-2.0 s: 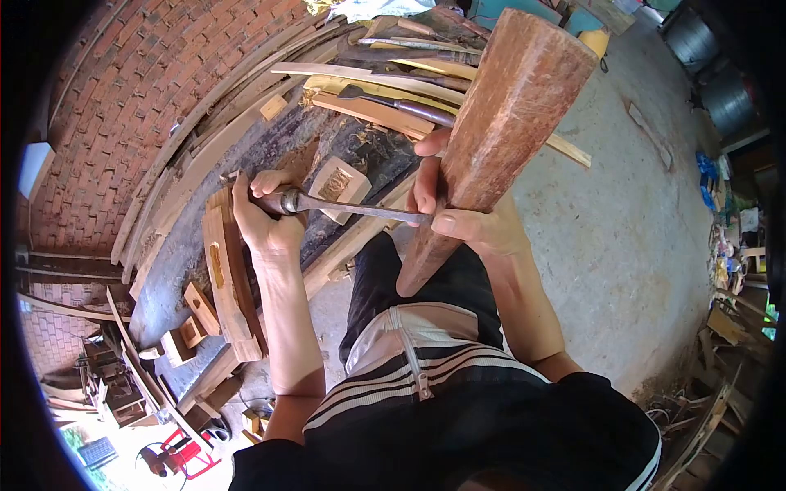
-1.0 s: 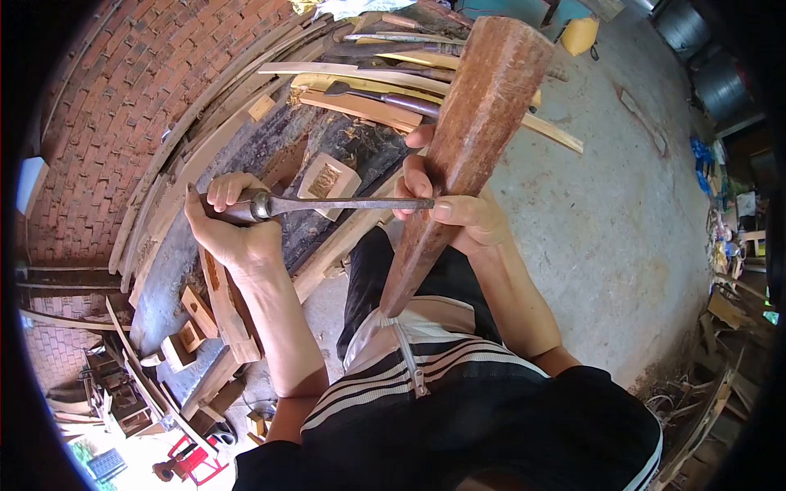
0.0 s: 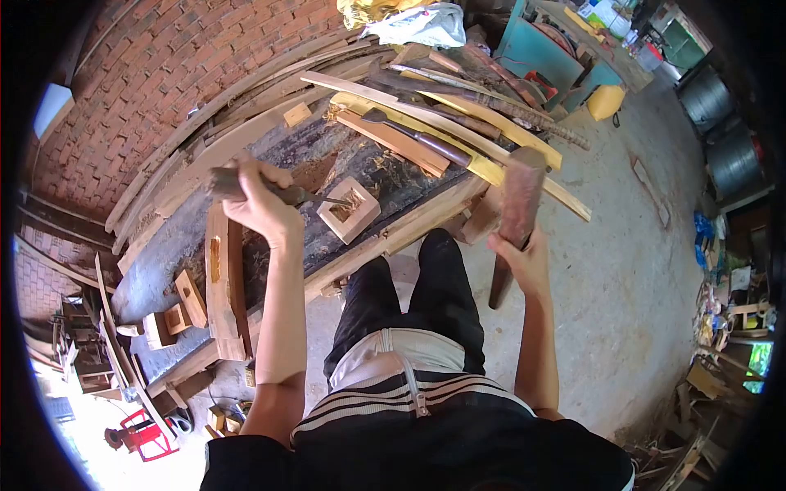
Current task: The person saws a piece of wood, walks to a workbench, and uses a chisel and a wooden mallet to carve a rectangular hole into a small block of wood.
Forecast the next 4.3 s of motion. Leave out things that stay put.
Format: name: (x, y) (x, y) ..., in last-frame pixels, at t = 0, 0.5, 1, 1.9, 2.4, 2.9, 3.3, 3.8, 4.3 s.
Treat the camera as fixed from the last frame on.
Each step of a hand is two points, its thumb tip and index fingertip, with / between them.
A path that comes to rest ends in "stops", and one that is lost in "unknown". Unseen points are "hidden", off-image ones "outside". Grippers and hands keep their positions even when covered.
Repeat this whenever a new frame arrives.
wooden mallet: (517, 221) (427, 212) (305, 120) (459, 241) (494, 234) (501, 232) (493, 242) (463, 256) (457, 271)
narrow chisel: (285, 193) (310, 172) (294, 157) (271, 178) (448, 123) (439, 136) stops
wide flat chisel: (448, 113) (448, 113) (448, 113) (448, 113) (448, 113) (466, 119) (382, 47) (293, 135) (279, 159)
left hand: (245, 154)/(258, 174) (298, 127)/(298, 140) (315, 140)/(292, 130) (221, 151)/(229, 162) (478, 136)/(474, 116) (475, 126)/(479, 118) (360, 28)/(361, 30) (213, 128)/(232, 106) (273, 145)/(251, 139)
right hand: (495, 237)/(507, 206) (419, 231)/(434, 177) (300, 174)/(285, 87) (448, 238)/(458, 213) (486, 230)/(498, 213) (493, 228)/(503, 217) (487, 241)/(500, 226) (452, 264)/(469, 235) (445, 274)/(461, 243)

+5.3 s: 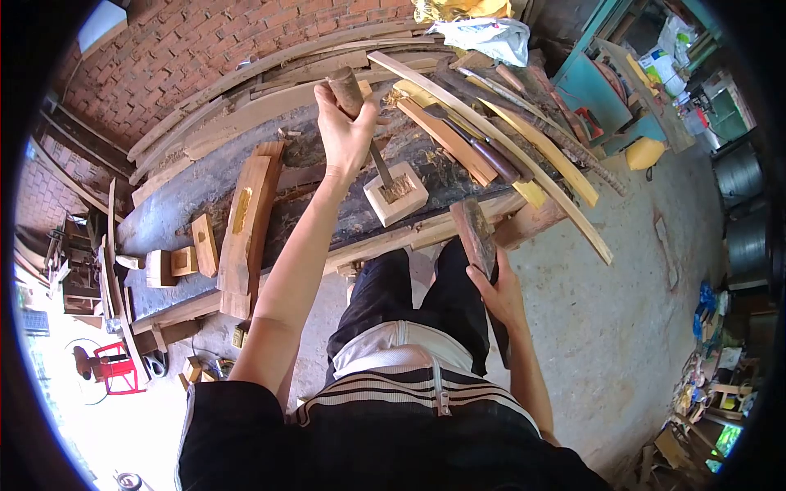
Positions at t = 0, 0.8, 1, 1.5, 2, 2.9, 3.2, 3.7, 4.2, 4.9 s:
wooden mallet: (481, 264) (450, 121) (441, 136) (500, 216) (496, 241) (569, 226) (519, 216) (532, 202) (517, 212) (518, 236)
wide flat chisel: (368, 137) (426, 134) (419, 135) (329, 149) (396, 110) (444, 182) (433, 181) (425, 180) (439, 180) (393, 129)
left hand: (372, 91)/(350, 87) (440, 135)/(421, 129) (432, 138)/(419, 130) (302, 95)/(302, 110) (420, 89)/(403, 93) (505, 188)/(497, 171) (490, 188)/(487, 176) (481, 178)/(478, 164) (476, 179)/(475, 164) (433, 104)/(422, 117)
right hand: (474, 270)/(492, 246) (430, 151)/(454, 88) (429, 162)/(455, 90) (485, 213)/(502, 177) (486, 235)/(501, 211) (549, 220)/(566, 204) (505, 237)/(521, 209) (498, 220)/(525, 182) (489, 233)/(514, 204) (500, 246)/(515, 234)

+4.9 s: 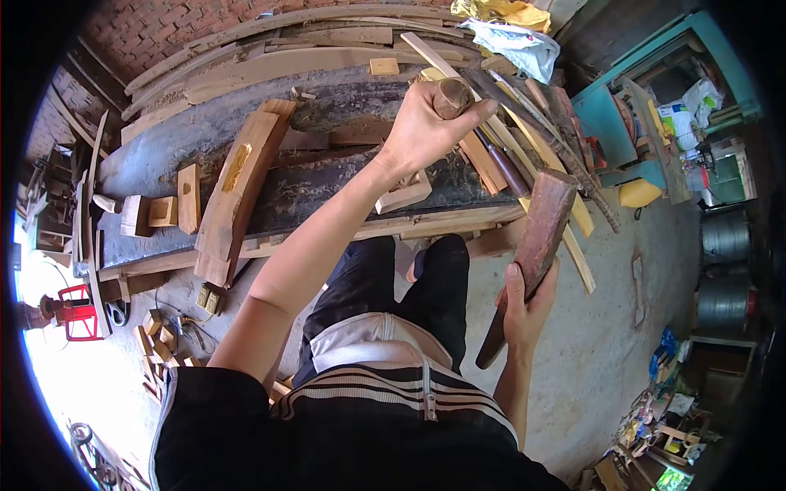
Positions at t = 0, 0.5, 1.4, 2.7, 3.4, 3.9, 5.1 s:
wooden mallet: (533, 258) (618, 253) (533, 229) (576, 188) (519, 185) (546, 249) (457, 70)
wide flat chisel: (436, 120) (466, 145) (458, 186) (457, 165) (452, 160) (399, 114) (417, 136)
left hand: (491, 108)/(473, 117) (519, 160)/(507, 146) (505, 204)/(505, 187) (505, 172)/(503, 155) (500, 163)/(494, 145) (415, 78)/(402, 58) (444, 92)/(430, 70)
right hand: (515, 265)/(529, 255) (571, 248)/(601, 210) (500, 252)/(539, 220) (583, 202)/(592, 165) (498, 203)/(530, 172) (537, 246)/(547, 235) (442, 78)/(483, 43)

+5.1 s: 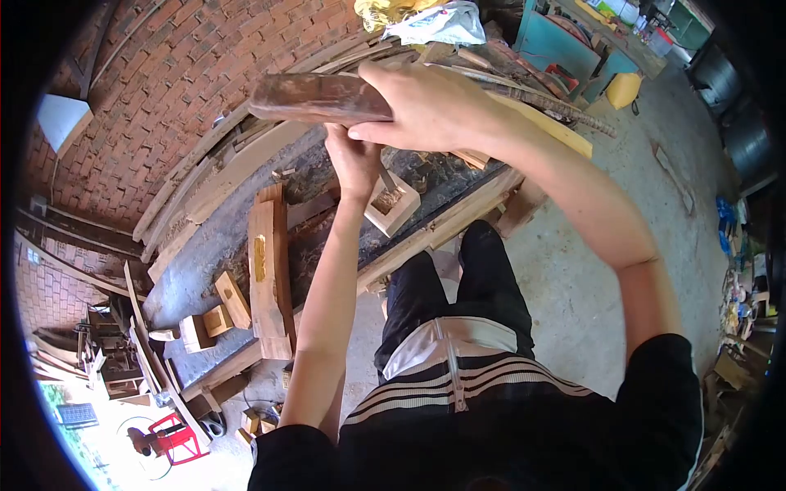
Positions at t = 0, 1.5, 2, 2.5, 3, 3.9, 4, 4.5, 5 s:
wooden mallet: (356, 101) (490, 197) (345, 129) (333, 87) (366, 135) (497, 199) (488, 199) (366, 159) (355, 132)
wide flat chisel: (375, 162) (335, 179) (349, 177) (345, 166) (349, 181) (329, 197) (327, 197) (348, 186) (342, 178)
left hand: (374, 116)/(352, 106) (313, 143)/(300, 152) (328, 131)/(333, 135) (347, 132)/(353, 133) (335, 141)/(331, 143) (287, 166)/(284, 172) (287, 171)/(282, 175) (365, 162)/(362, 157) (371, 164)/(359, 160)
right hand: (345, 116)/(364, 64) (476, 209)/(491, 174) (343, 167)/(351, 111) (325, 135)/(343, 79) (357, 172)/(373, 126) (486, 191)/(483, 185) (478, 194)/(476, 186) (368, 190)/(388, 136) (364, 189)/(379, 130)

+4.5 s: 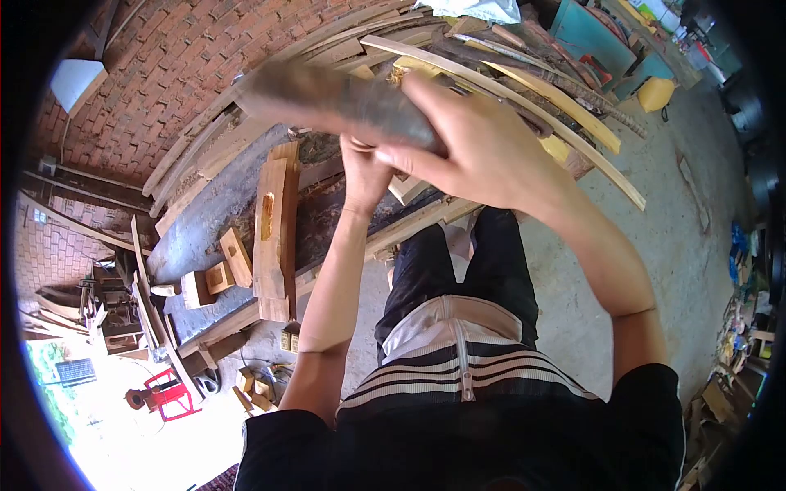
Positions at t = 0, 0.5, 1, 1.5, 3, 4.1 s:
wooden mallet: (387, 117) (377, 85) (466, 161) (456, 142) (461, 176) (398, 113)
wide flat chisel: (365, 147) (359, 137) (328, 167) (350, 156) (338, 150) (376, 148)
left hand: (386, 124)/(383, 118) (392, 126)/(380, 121) (284, 136)/(298, 164) (338, 115)/(338, 146) (334, 109)/(333, 136) (400, 115)/(393, 111)
right hand: (386, 150)/(414, 95) (382, 148)/(405, 87) (456, 185)/(476, 146) (446, 167)/(468, 127) (451, 190)/(473, 162) (402, 142)/(405, 76)

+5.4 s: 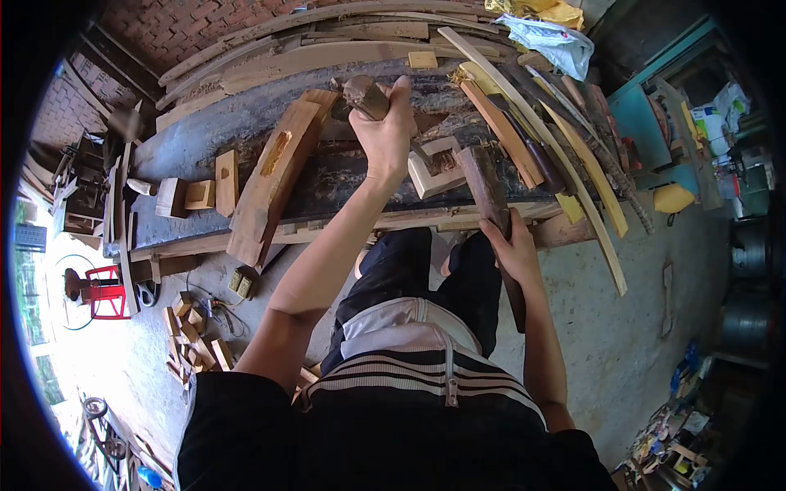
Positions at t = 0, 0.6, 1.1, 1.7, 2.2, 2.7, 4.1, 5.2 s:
wooden mallet: (495, 221) (541, 141) (476, 124) (482, 214) (484, 212) (498, 209) (483, 201) (509, 226)
wide flat chisel: (387, 123) (424, 123) (431, 133) (386, 126) (425, 111) (450, 99) (396, 116) (446, 114)
left hand: (405, 81)/(394, 105) (452, 93)/(444, 115) (460, 113)/(459, 117) (388, 77)/(389, 103) (441, 57)/(434, 85) (481, 71)/(468, 80) (386, 61)/(379, 81) (454, 81)/(447, 79)
right hand: (483, 220)/(496, 222) (530, 158)/(541, 135) (475, 161)/(500, 119) (471, 211)/(495, 201) (473, 211)/(493, 203) (492, 193)/(486, 197) (467, 194)/(482, 197) (501, 219)/(505, 221)

